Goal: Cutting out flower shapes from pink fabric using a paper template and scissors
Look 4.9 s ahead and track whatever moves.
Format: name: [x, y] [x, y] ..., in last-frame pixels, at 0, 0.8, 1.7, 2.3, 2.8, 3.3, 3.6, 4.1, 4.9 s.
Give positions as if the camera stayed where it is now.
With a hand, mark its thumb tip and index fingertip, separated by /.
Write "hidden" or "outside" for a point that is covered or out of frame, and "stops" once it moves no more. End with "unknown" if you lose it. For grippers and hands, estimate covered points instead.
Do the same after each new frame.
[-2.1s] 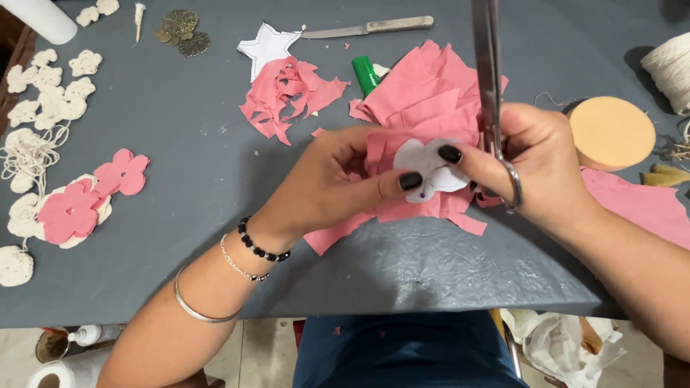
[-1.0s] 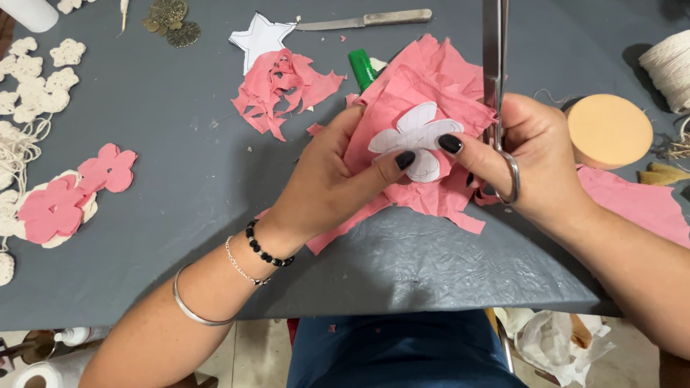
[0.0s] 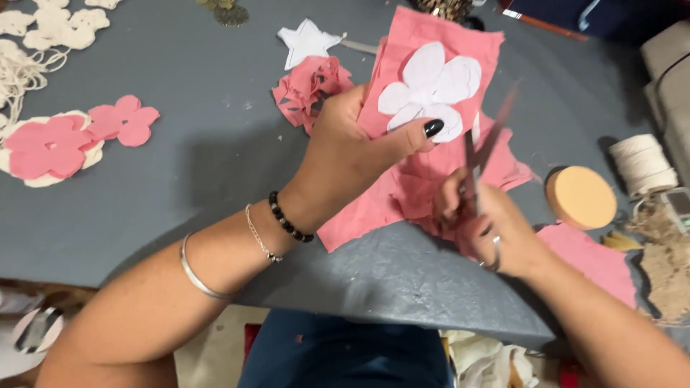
metal scissors: [472, 183] [469, 176] [472, 181] [465, 180] [458, 178] [457, 177] [466, 194] [548, 148] [492, 164]
folded pink fabric with pinned white paper flower template: [429, 95] [444, 117] [443, 107] [426, 106] [411, 112] [409, 113] [417, 98] [451, 174] [427, 201]
left hand: [432, 129]/[421, 117] [437, 143]/[420, 143] [436, 132]/[386, 138] [418, 133]/[347, 106] [394, 136]/[359, 124] [397, 141]/[362, 123] [405, 127]/[355, 113] [442, 197]/[431, 187] [434, 193]/[442, 173]
right hand: [483, 219]/[457, 214] [463, 228]/[458, 221] [460, 227]/[467, 224] [448, 222]/[465, 229] [446, 224]/[460, 232] [454, 222]/[466, 235] [472, 241]/[464, 225] [474, 185]/[488, 177] [458, 209]/[468, 189]

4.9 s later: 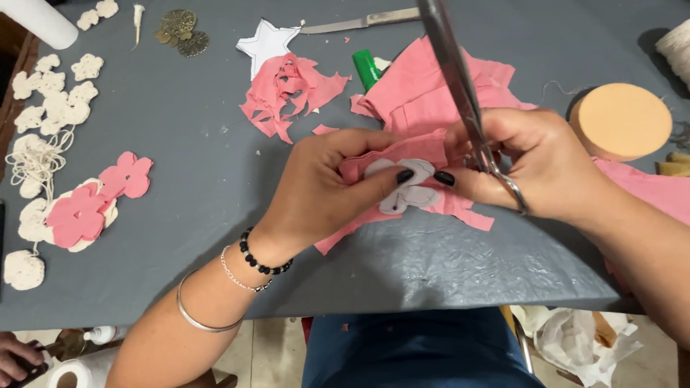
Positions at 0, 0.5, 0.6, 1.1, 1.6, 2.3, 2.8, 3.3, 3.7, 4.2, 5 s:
metal scissors: [470, 119] [476, 121] [488, 116] [471, 134] [467, 134] [477, 146] [474, 156] [473, 165] [463, 168] [445, 176] [571, 353]
folded pink fabric with pinned white paper flower template: [403, 181] [409, 203] [409, 198] [397, 188] [405, 196] [379, 157] [374, 159] [386, 159] [376, 160] [357, 155] [531, 374]
left hand: [401, 173]/[407, 148] [405, 189]/[409, 190] [405, 181]/[421, 181] [392, 173]/[400, 173] [408, 186]/[418, 178] [372, 139]/[349, 140] [368, 139]/[362, 112] [384, 134]/[360, 123] [370, 136]/[362, 127] [349, 132]/[319, 101] [537, 362]/[507, 334]
right hand: [445, 178]/[450, 154] [443, 180]/[445, 160] [449, 179]/[450, 153] [445, 183]/[441, 168] [448, 185]/[442, 178] [451, 188]/[462, 182] [451, 193]/[471, 179] [448, 196]/[427, 155] [428, 203]/[431, 194] [411, 213]/[416, 209] [505, 387]/[502, 360]

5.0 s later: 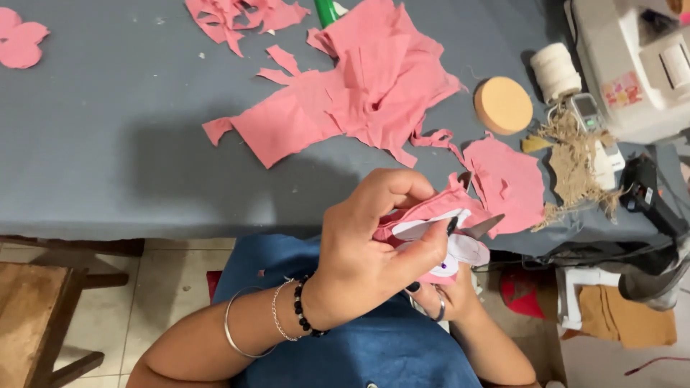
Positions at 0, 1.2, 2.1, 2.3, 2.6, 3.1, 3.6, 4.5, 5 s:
metal scissors: [451, 259] [446, 245] [435, 251] [434, 251] [433, 253] [433, 252] [434, 253] [436, 253] [437, 246]
folded pink fabric with pinned white paper flower template: [437, 230] [434, 222] [415, 219] [412, 219] [409, 218] [409, 218] [406, 221] [403, 224] [406, 216]
left hand: [441, 224]/[425, 200] [431, 212]/[420, 197] [420, 208]/[398, 217] [422, 205]/[381, 214] [416, 211]/[368, 209] [415, 216]/[370, 205] [412, 216]/[367, 196] [405, 215]/[368, 185] [414, 219]/[399, 200]
right hand: [403, 286]/[401, 272] [400, 288]/[388, 276] [417, 289]/[421, 284] [420, 290]/[422, 284] [427, 298]/[426, 290] [429, 295]/[427, 286] [432, 297]/[429, 285] [429, 292]/[434, 287] [422, 280]/[429, 284]

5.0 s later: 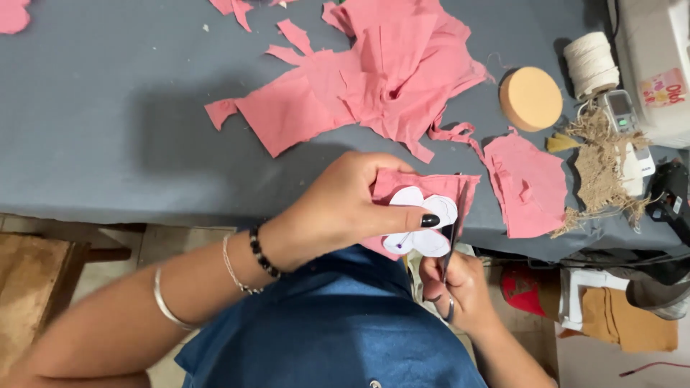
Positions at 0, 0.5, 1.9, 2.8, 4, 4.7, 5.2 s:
metal scissors: [450, 246] [441, 249] [440, 245] [436, 243] [436, 283] [431, 275] [436, 267]
folded pink fabric with pinned white paper flower template: [420, 216] [420, 219] [414, 198] [392, 187] [396, 207] [388, 200] [398, 189]
left hand: [429, 220]/[414, 197] [429, 220]/[385, 216] [415, 211]/[396, 165] [397, 272]/[406, 259] [396, 234]/[400, 240] [386, 235]/[383, 234] [400, 233]/[407, 235]
right hand: [432, 282]/[437, 284] [433, 303]/[436, 294] [434, 291]/[433, 284] [446, 290]/[441, 301] [432, 328]/[434, 319] [433, 327]/[434, 316] [454, 306]/[437, 320]

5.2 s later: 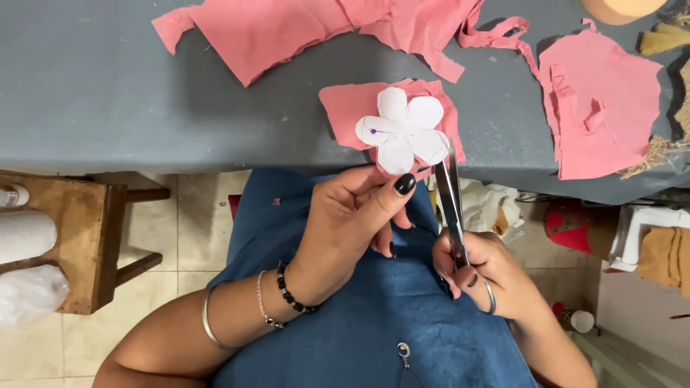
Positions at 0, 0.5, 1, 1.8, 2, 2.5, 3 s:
metal scissors: [453, 221] [462, 229] [456, 235] [453, 231] [449, 222] [454, 225] [526, 256]
folded pink fabric with pinned white paper flower template: [400, 127] [399, 131] [395, 133] [392, 135] [391, 131] [395, 126] [385, 146]
left hand: [404, 184]/[417, 184] [398, 192]/[410, 186] [409, 180]/[403, 207] [409, 178]/[403, 206] [405, 176]/[398, 215] [386, 161]/[407, 179] [378, 186]/[376, 217]
right hand: [468, 272]/[451, 279] [488, 288]/[462, 291] [483, 297]/[463, 301] [460, 291]/[458, 295] [454, 279]/[455, 287] [456, 276]/[458, 281] [514, 300]/[504, 287]

